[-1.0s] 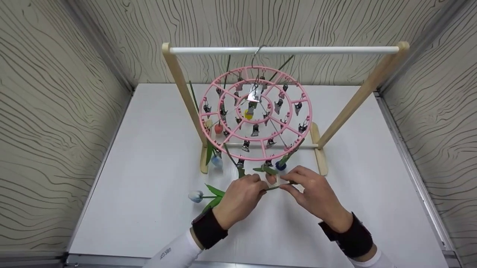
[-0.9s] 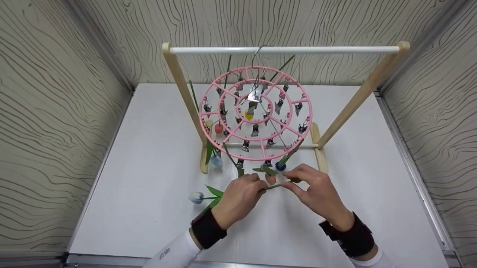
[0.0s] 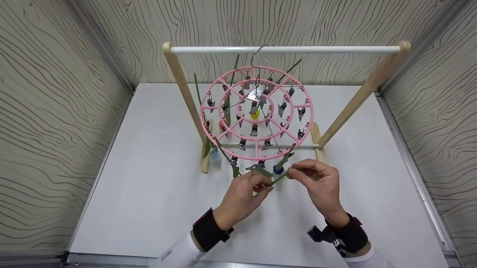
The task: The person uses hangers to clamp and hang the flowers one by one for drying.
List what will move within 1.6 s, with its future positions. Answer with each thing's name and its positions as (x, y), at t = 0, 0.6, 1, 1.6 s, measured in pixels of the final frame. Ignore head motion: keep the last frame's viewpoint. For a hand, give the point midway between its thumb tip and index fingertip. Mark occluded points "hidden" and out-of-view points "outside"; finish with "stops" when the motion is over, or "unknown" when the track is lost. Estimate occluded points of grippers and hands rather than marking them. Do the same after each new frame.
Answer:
light blue tulip with green stem: (259, 189) (267, 184) (268, 185) (269, 195)
left hand: (278, 193) (286, 187) (285, 186) (277, 178)
right hand: (296, 175) (296, 175) (299, 171) (308, 149)

